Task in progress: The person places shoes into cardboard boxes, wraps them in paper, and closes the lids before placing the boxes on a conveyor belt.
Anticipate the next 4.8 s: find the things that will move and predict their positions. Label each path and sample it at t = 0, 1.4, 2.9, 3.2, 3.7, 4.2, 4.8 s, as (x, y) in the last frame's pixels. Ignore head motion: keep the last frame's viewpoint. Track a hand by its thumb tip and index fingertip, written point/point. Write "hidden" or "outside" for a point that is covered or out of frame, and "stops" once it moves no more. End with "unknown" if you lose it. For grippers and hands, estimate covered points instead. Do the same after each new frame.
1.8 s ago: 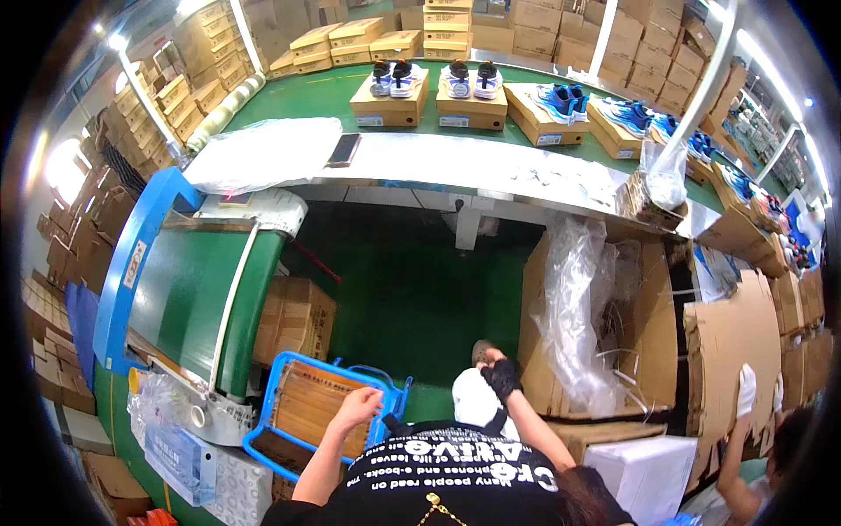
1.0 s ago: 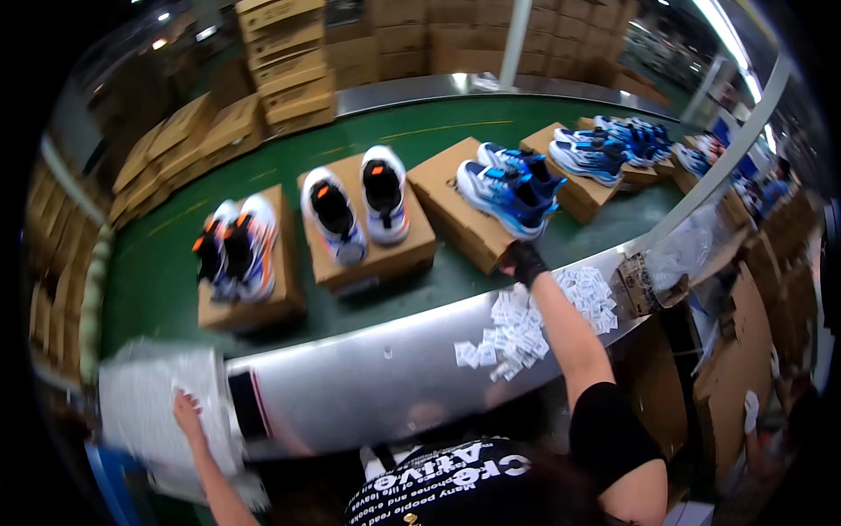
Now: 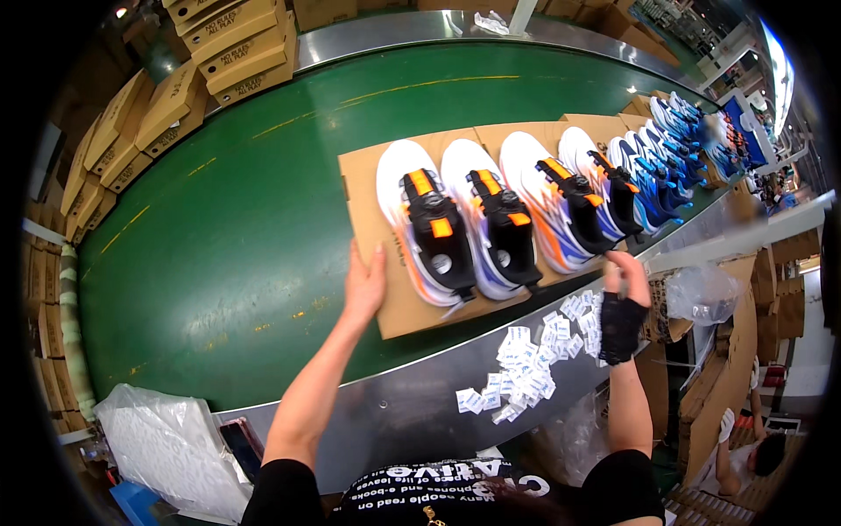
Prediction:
brown cardboard shoe box: (414, 243) (308, 294) (238, 337) stops
brown cardboard shoe box: (545, 210) (519, 241) stops
white and orange sneaker: (423, 224) (423, 224) (423, 224) (423, 224) (423, 224) (423, 224) (287, 408)
white patterned wrapping paper sheet: hidden hidden (170, 474) (153, 482) (236, 334) (272, 298) (273, 288)
left hand: (379, 246)/(362, 234) (337, 376)/(321, 345) (173, 467)/(178, 466) (122, 460)/(129, 458) (245, 361)/(218, 326) (185, 343)/(187, 336) (189, 361)/(191, 353)
right hand: (604, 267)/(616, 253) (345, 373)/(381, 316) (515, 305)/(531, 283) (338, 342)/(331, 289) (460, 213)/(469, 189) (517, 361)/(522, 345) (300, 464)/(305, 419)

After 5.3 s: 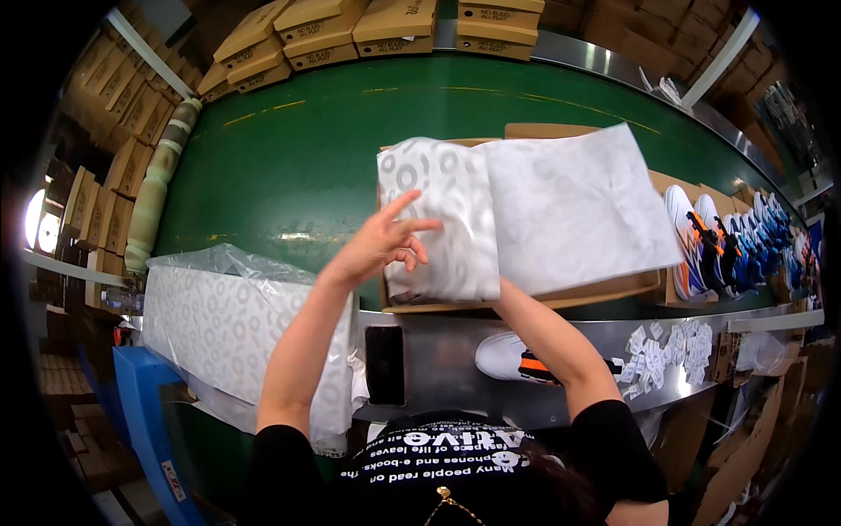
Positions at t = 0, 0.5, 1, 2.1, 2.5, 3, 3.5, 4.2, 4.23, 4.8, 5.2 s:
brown cardboard shoe box: (513, 224) (513, 224) (513, 224) (473, 223) (471, 227) (490, 219) (328, 288) hidden hidden hidden hidden
brown cardboard shoe box: (677, 243) (677, 243) (677, 243) (677, 243) (677, 243) (677, 243) (677, 243) (677, 243) (677, 243) (654, 244) (652, 250)
white and orange sneaker: (526, 359) (526, 359) (493, 319) hidden hidden hidden hidden hidden hidden hidden hidden
white and orange sneaker: (690, 243) (690, 243) (690, 243) (690, 243) (690, 243) (690, 243) (690, 243) (639, 255) (627, 263) (512, 396) (512, 396)
white and orange sneaker: (716, 243) (716, 243) (716, 243) (716, 243) (716, 243) (716, 243) (716, 243) (662, 250) (654, 253) (520, 347) (509, 347)
white patterned wrapping paper sheet: (519, 217) (513, 230) (529, 243) hidden hidden hidden hidden hidden hidden hidden hidden
left hand: (410, 212)/(417, 205) (444, 281)/(443, 245) (481, 361)/(468, 304) (369, 245)/(389, 249) (409, 262)/(406, 263) (394, 205)/(440, 222) (242, 356)/(283, 334) (248, 407)/(243, 396) (255, 396)/(246, 383) (529, 323)/(508, 320) (538, 318)/(527, 295)
right hand: (448, 233)/(440, 238) (603, 338)/(611, 327) (548, 365)/(547, 355) (541, 293)/(530, 267) (535, 295)/(512, 275) (598, 234)/(621, 190) (541, 324)/(553, 297) (662, 272)/(664, 253) (657, 283)/(657, 266) (616, 286)/(621, 264) (647, 299)/(672, 269)

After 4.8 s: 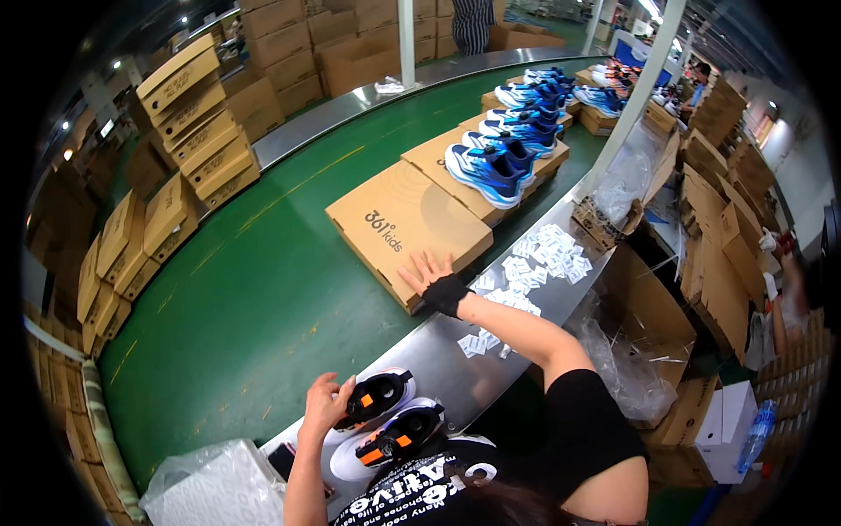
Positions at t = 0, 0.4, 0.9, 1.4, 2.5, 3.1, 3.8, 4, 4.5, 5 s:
brown cardboard shoe box: (407, 234) (340, 266) (322, 298) (280, 336) stops
white and orange sneaker: (388, 441) (388, 441) (388, 441) (388, 441) (388, 441) (388, 441) (388, 441) (388, 441) (316, 437) hidden
white patterned wrapping paper sheet: hidden hidden hidden (223, 501) (300, 321) (259, 318) (344, 258) (355, 270) (326, 292) (279, 326)
left hand: (352, 380)/(345, 387) (355, 371)/(339, 360) (333, 381)/(322, 377) (247, 500)/(248, 505) (266, 383)/(239, 359) (258, 393)/(233, 367) (230, 402)/(206, 391) (229, 399)/(234, 398) (225, 395)/(228, 392) (230, 353)/(246, 350)
right hand: (417, 290)/(404, 271) (400, 290)/(406, 246) (475, 353)/(473, 341) (346, 365)/(334, 330) (478, 212)/(488, 204) (391, 246)/(395, 245) (466, 218)/(475, 216) (430, 342)/(436, 317) (336, 406)/(333, 383) (274, 376)/(271, 362)

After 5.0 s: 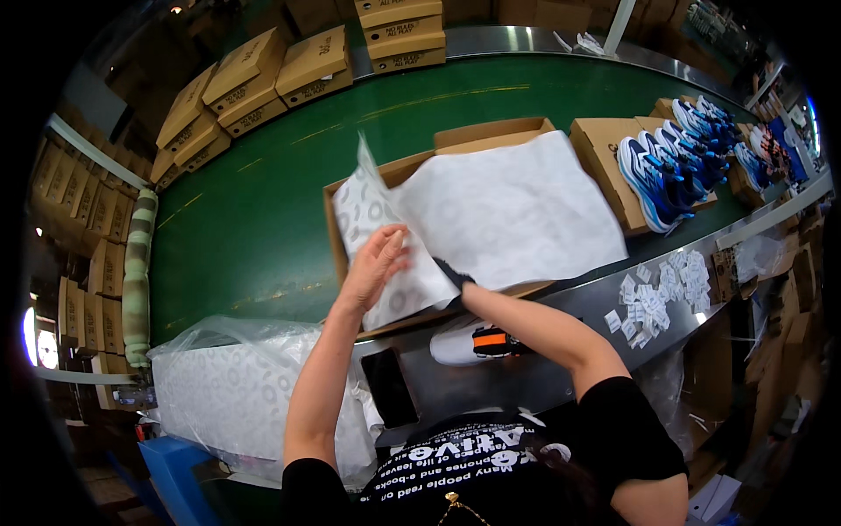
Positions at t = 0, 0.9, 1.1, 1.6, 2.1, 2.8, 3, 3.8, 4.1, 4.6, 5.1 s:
brown cardboard shoe box: (447, 224) (447, 224) (447, 224) (481, 218) (432, 230) (384, 239) (306, 304) outside outside outside hidden
white and orange sneaker: (476, 343) (465, 330) (438, 288) (426, 241) hidden hidden hidden hidden hidden hidden hidden
blue and white sneaker: (647, 184) (647, 184) (647, 184) (647, 184) (647, 184) (647, 184) (647, 184) (647, 184) (647, 184) (617, 189) (546, 330)
blue and white sneaker: (669, 172) (669, 172) (669, 172) (669, 172) (669, 172) (669, 172) (669, 172) (669, 172) (669, 172) (651, 176) (596, 285)
white patterned wrapping paper sheet: (473, 224) (458, 206) (458, 206) (458, 206) hidden hidden hidden hidden hidden hidden hidden
left hand: (387, 231)/(402, 234) (476, 364)/(453, 311) (434, 340)/(395, 293) (426, 242)/(428, 247) (364, 271)/(371, 267) (282, 290)/(329, 277) (223, 376)/(266, 349) outside (293, 516)/(300, 502) (329, 373)/(333, 363) (541, 261)/(526, 234)
right hand: (415, 272)/(415, 255) (514, 346)/(515, 338) (531, 318)/(534, 307) (516, 313)/(512, 300) (494, 286)/(475, 271) (534, 252)/(533, 220) (526, 297)/(522, 269) (530, 302)/(527, 277) (515, 320)/(510, 295) (631, 224)/(636, 201) (587, 326)/(587, 279)

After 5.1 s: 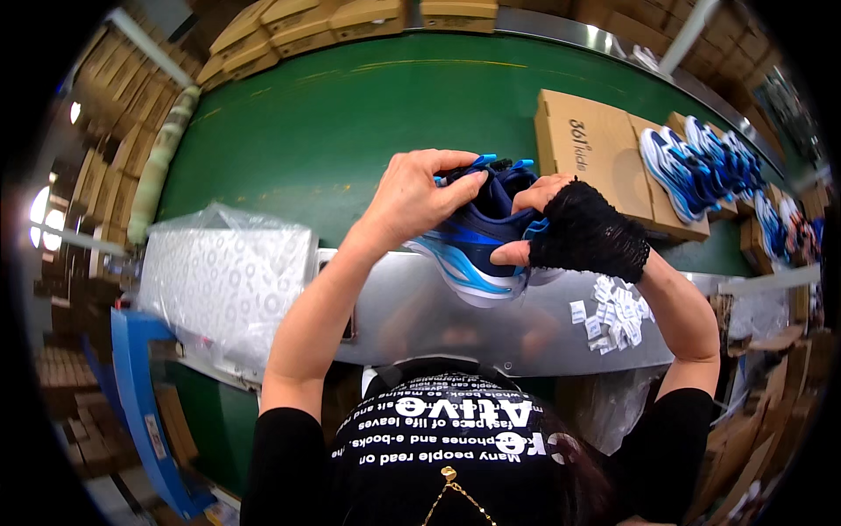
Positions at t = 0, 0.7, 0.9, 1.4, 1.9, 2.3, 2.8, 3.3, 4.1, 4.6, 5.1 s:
brown cardboard shoe box: (589, 155) (574, 158) (568, 161) (475, 176) (476, 177) (456, 175) (419, 165) stops
blue and white sneaker: (463, 250) (428, 333) (428, 333) (428, 333) (428, 333) (428, 333) (428, 333) (428, 333) (371, 299) (387, 177) hidden
blue and white sneaker: (513, 204) (419, 288) stops
white patterned wrapping paper sheet: hidden hidden hidden hidden (237, 288) (223, 287) (292, 180) (443, 164) (443, 177) (410, 149) (419, 147)
small white desiccant packet: hidden hidden hidden (579, 313) (514, 251) (414, 175) hidden hidden hidden hidden hidden
left hand: (477, 184)/(473, 160) (482, 275)/(465, 279) (492, 265)/(478, 239) (433, 246)/(419, 241) (251, 287)/(247, 288) (217, 290)/(219, 300) (392, 145)/(387, 137) (330, 186)/(303, 163) (304, 185)/(304, 184) (279, 166)/(284, 165) (358, 167)/(368, 159)
right hand: (509, 262)/(526, 219) (534, 232)/(535, 204) (554, 213)/(557, 182) (579, 288)/(595, 276) (530, 248)/(531, 246) (434, 254)/(426, 241) (422, 183)/(440, 159) (661, 226)/(690, 226) (417, 306)/(409, 282) (405, 175)/(411, 168) (391, 187)/(386, 178)

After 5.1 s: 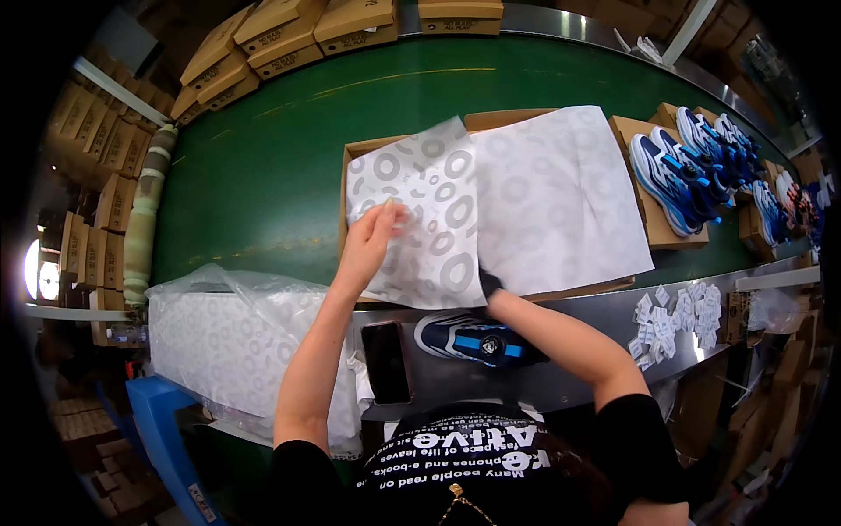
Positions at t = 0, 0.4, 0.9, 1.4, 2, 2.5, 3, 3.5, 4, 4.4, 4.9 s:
brown cardboard shoe box: (480, 210) (480, 210) (480, 210) (480, 210) (438, 216) (441, 246) (285, 337) (255, 461) (274, 501) outside outside
blue and white sneaker: (476, 342) (482, 341) (444, 304) (424, 201) hidden hidden hidden hidden hidden hidden hidden
pair of blue and white sneakers: (677, 178) (677, 178) (677, 178) (677, 178) (677, 178) (677, 178) (677, 178) (677, 178) (664, 180) (658, 249) (574, 386)
left hand: (408, 225)/(411, 207) (429, 260)/(422, 234) (435, 352)/(415, 297) (420, 195)/(428, 200) (369, 248)/(372, 244) (359, 227)/(395, 227) (221, 387)/(247, 363) (255, 471)/(266, 463) (255, 380)/(253, 373) (428, 321)/(415, 299) (508, 295)/(505, 284)
right hand: (441, 237)/(431, 224) (543, 350)/(552, 328) (504, 335)/(498, 311) (526, 349)/(525, 324) (511, 275)/(488, 254) (551, 226)/(539, 178) (559, 322)/(561, 296) (627, 248)/(638, 233) (659, 203)/(672, 181) (638, 250)/(661, 224) (565, 381)/(586, 344)

